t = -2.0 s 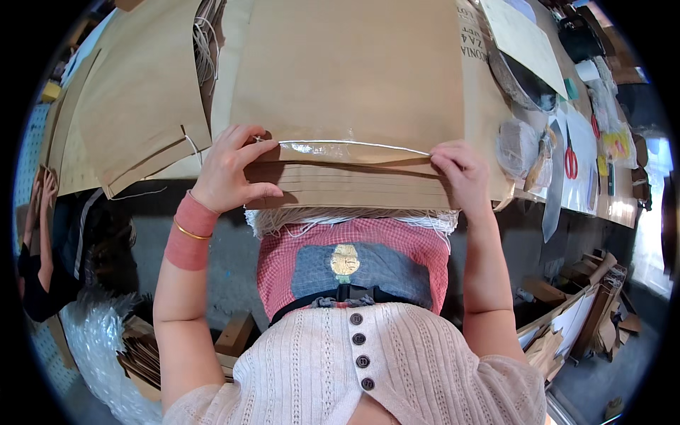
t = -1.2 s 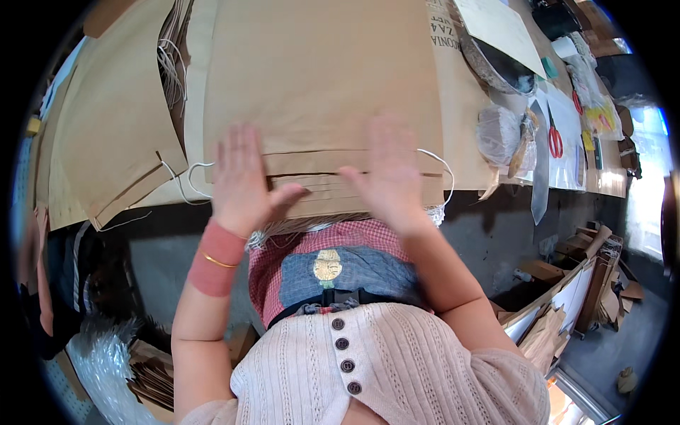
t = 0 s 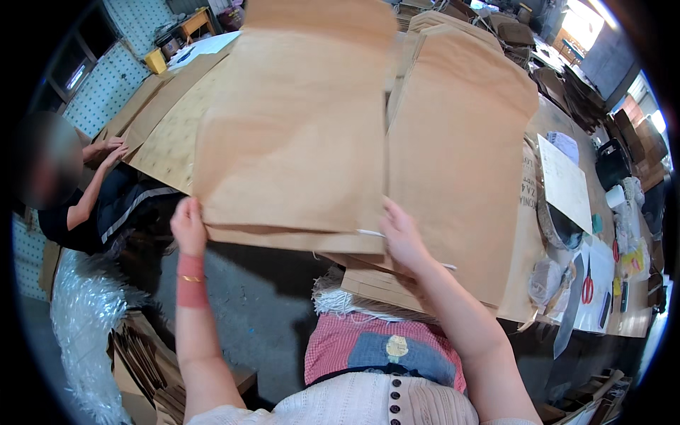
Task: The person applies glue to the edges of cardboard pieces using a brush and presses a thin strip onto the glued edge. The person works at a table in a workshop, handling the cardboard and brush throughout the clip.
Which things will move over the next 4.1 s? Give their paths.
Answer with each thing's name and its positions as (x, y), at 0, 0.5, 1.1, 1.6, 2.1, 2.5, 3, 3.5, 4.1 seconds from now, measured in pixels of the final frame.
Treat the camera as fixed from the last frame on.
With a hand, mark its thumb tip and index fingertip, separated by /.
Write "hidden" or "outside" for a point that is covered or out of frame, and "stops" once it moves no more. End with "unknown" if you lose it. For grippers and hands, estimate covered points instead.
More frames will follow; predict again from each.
wooden-handled glue brush: (563, 285) (563, 285) (563, 284) (587, 246) (580, 227) (568, 249) (425, 264) (462, 269) (554, 281)
brown paper bag: (295, 122) (268, 144) (277, 131) stops
white string: (370, 233) (324, 219) stops
white string: hidden hidden hidden hidden hidden (386, 321) (378, 280) (381, 283) (376, 284)
left hand: (195, 199)/(197, 204) (272, 215)/(252, 195) (386, 287)/(410, 253) (411, 284)/(421, 241) (353, 312)/(357, 307) (366, 327)/(367, 326) (357, 278)/(360, 273) (358, 275)/(359, 268) (356, 268)/(353, 267)
right hand: (379, 219)/(377, 201) (415, 314)/(409, 298) (556, 311)/(558, 287) (586, 243)/(584, 252) (573, 218)/(574, 230) (580, 248)/(579, 251) (422, 268)/(424, 258) (455, 268)/(459, 266) (567, 280)/(564, 274)

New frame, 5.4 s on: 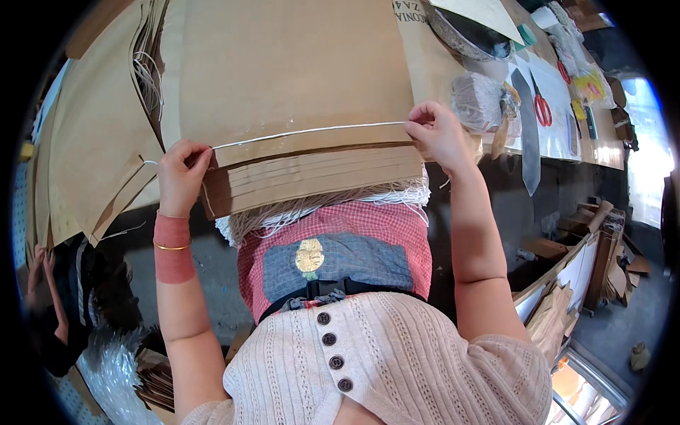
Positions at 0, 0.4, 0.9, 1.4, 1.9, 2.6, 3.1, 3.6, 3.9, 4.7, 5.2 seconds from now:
wooden-handled glue brush: (507, 115) (507, 115) (507, 115) (507, 115) (507, 115) (507, 115) (507, 115) (505, 114) (523, 127) (238, 130) (364, 110)
brown paper bag: (292, 64) (286, 64) (286, 62) (282, 65) (281, 40) (90, 112) (91, 145) (92, 135) (93, 151) stops
white string: (310, 130) (305, 133) (358, 128) (413, 126) (394, 117) (192, 130) (149, 172) stops
left hand: (208, 152)/(204, 154) (202, 163)/(208, 149) (215, 158)/(211, 147) (289, 175)/(269, 120) (207, 154)/(186, 133) (81, 232)/(87, 237) (108, 217)/(93, 223) (97, 201)/(92, 208) (280, 237)/(277, 236) (223, 187)/(219, 182) (220, 188)/(219, 183)
right hand: (405, 122)/(412, 120) (402, 135)/(414, 125) (385, 117)/(389, 119) (294, 165)/(299, 116) (395, 122)/(410, 104) (212, 122)/(208, 105) (266, 228)/(247, 204) (514, 136)/(505, 108) (519, 129)/(525, 116) (235, 125)/(249, 129) (346, 97)/(363, 111)

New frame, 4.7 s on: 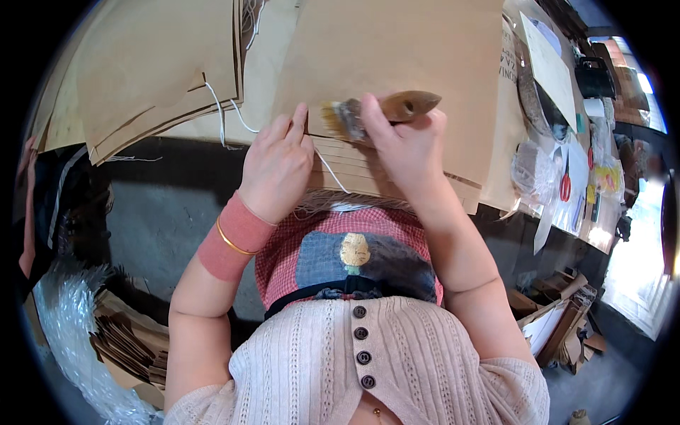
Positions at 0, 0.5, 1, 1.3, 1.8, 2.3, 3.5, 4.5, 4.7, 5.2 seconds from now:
wooden-handled glue brush: (377, 112) (485, 154) (443, 141) (480, 149) (570, 176) (552, 181) stops
brown paper bag: (398, 64) (398, 64) (398, 64) (398, 64) (398, 64) (398, 64) (409, 71) (411, 60) (420, 53) (402, 18)
white string: (327, 168) (323, 167) (323, 165) (320, 164) (319, 167) (371, 268) (403, 136) (481, 161) (484, 161) (488, 171)
left hand: (298, 154)/(295, 147) (291, 153)/(292, 148) (295, 149)/(288, 154) (293, 150)/(289, 151) (295, 153)/(286, 157) (349, 294)/(328, 276) (301, 134)/(319, 118) (312, 123)/(289, 75) (298, 108)/(282, 73) (275, 108)/(267, 113)
right hand: (365, 102)/(374, 113) (471, 134)/(475, 150) (432, 135)/(433, 146) (479, 138)/(485, 149) (564, 182)/(569, 173) (394, 250)/(382, 236) (466, 164)/(471, 161) (456, 158)/(489, 145) (468, 158)/(490, 149) (482, 171)/(486, 150)

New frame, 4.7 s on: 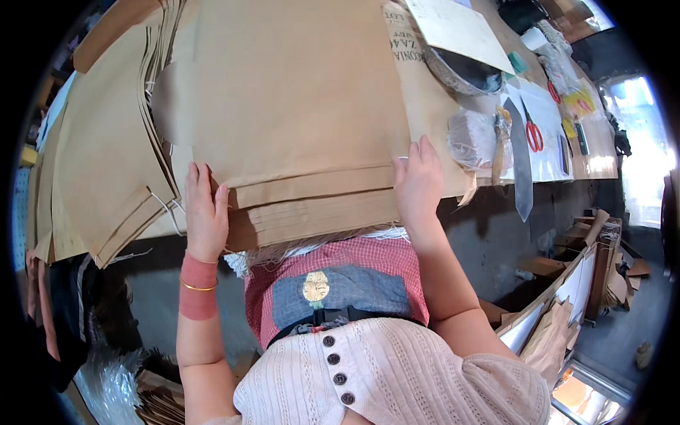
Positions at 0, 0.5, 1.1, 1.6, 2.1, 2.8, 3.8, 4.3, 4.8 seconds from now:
wooden-handled glue brush: (501, 138) (501, 138) (501, 138) (486, 130) (528, 124) (495, 74) (280, 182) (397, 152) (512, 136)
brown paper bag: (297, 90) (267, 70) (91, 153) (99, 157) stops
white string: (403, 158) (401, 170) (173, 169) (158, 209) stops
white string: hidden hidden hidden hidden hidden hidden (267, 229) (267, 229) (274, 242)
left hand: (221, 187)/(200, 164) (203, 195)/(202, 200) (82, 254)/(86, 256) (189, 231)/(179, 217) (257, 208)/(255, 184) (268, 261)/(271, 252) (235, 226)/(234, 221) (232, 223)/(230, 221) (238, 242)/(237, 244)
right hand: (396, 161)/(416, 141) (413, 167)/(412, 144) (169, 170)/(167, 148) (471, 158)/(464, 142) (521, 119)/(524, 120) (491, 58)/(498, 70) (265, 189)/(257, 177) (386, 149)/(395, 150) (512, 144)/(510, 132)

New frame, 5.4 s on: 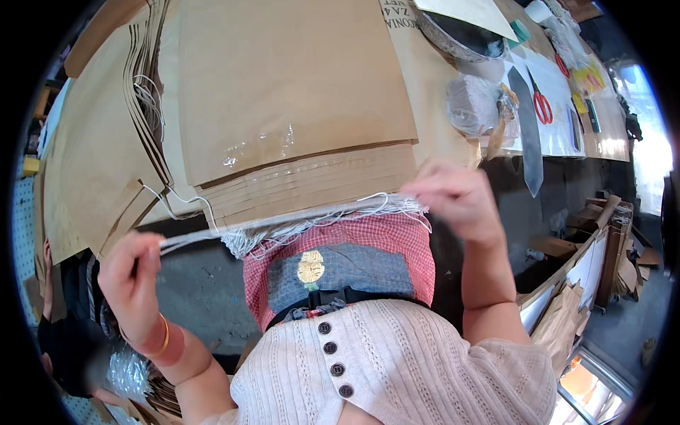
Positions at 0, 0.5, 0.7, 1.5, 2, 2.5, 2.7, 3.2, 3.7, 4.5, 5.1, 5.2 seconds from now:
wooden-handled glue brush: (503, 119) (503, 119) (503, 119) (503, 119) (503, 119) (503, 119) (503, 119) (503, 119) (503, 119) (512, 140) (430, 125) (415, 120)
brown paper bag: (292, 80) (292, 80) (292, 80) (278, 77) (278, 77) (272, 52) (255, 44) (94, 142) (109, 158) (103, 174) stops
white string: (282, 218) (304, 137) (306, 141) (208, 215) (403, 133) (389, 124) (409, 141) (187, 160) (156, 188) stops
left hand: (150, 243)/(152, 242) (209, 168)/(207, 167) (199, 167)/(193, 155) (220, 159)/(213, 158) (264, 177)/(236, 133) (221, 166)/(191, 145) (204, 165)/(196, 169) (93, 251)/(98, 250) (118, 224)/(107, 229) (342, 221)/(338, 203) (361, 219)/(370, 212) (366, 219)/(370, 214)
right hand: (412, 199)/(401, 188) (400, 122)/(405, 119) (401, 129)/(413, 124) (377, 119)/(382, 119) (317, 161)/(335, 112) (400, 125)/(405, 102) (422, 130)/(415, 104) (197, 138)/(186, 114) (284, 202)/(269, 183) (524, 136)/(526, 140) (437, 115)/(434, 108) (420, 112)/(416, 106)

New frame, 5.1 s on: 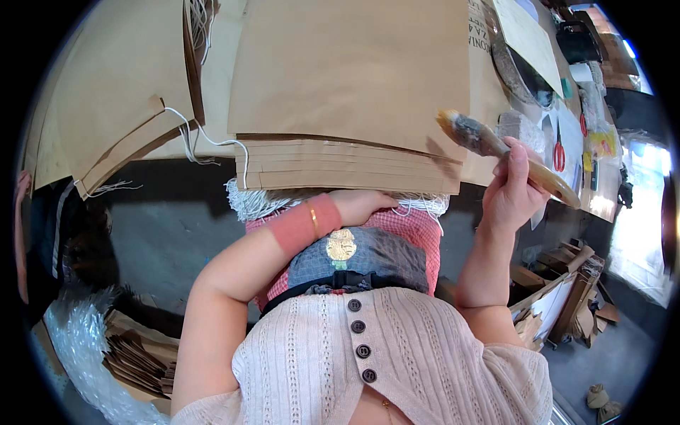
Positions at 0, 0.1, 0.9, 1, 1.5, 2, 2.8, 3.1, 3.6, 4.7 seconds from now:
wooden-handled glue brush: (501, 152) (496, 144) (427, 133) (427, 139) (440, 148) (360, 121) (454, 126) (351, 118) (460, 126) (555, 158)
white string: hidden hidden hidden hidden (352, 198) (259, 190) (266, 190) (258, 181) (255, 171) (395, 160)
left hand: (387, 209)/(395, 204) (391, 210)/(394, 206) (307, 222)/(311, 218) (321, 216)/(327, 208) (324, 204)/(323, 200) (243, 187)/(243, 180) (251, 148)/(252, 145) (254, 144)/(248, 144) (251, 143)/(247, 142) (147, 151)/(154, 137)
right hand: (516, 148)/(513, 141) (511, 143)/(506, 135) (439, 121)/(435, 113) (436, 123)/(433, 116) (447, 132)/(445, 127) (343, 109)/(347, 115) (435, 109)/(442, 118) (337, 112)/(346, 108) (454, 118)/(462, 123) (500, 191)/(498, 185)

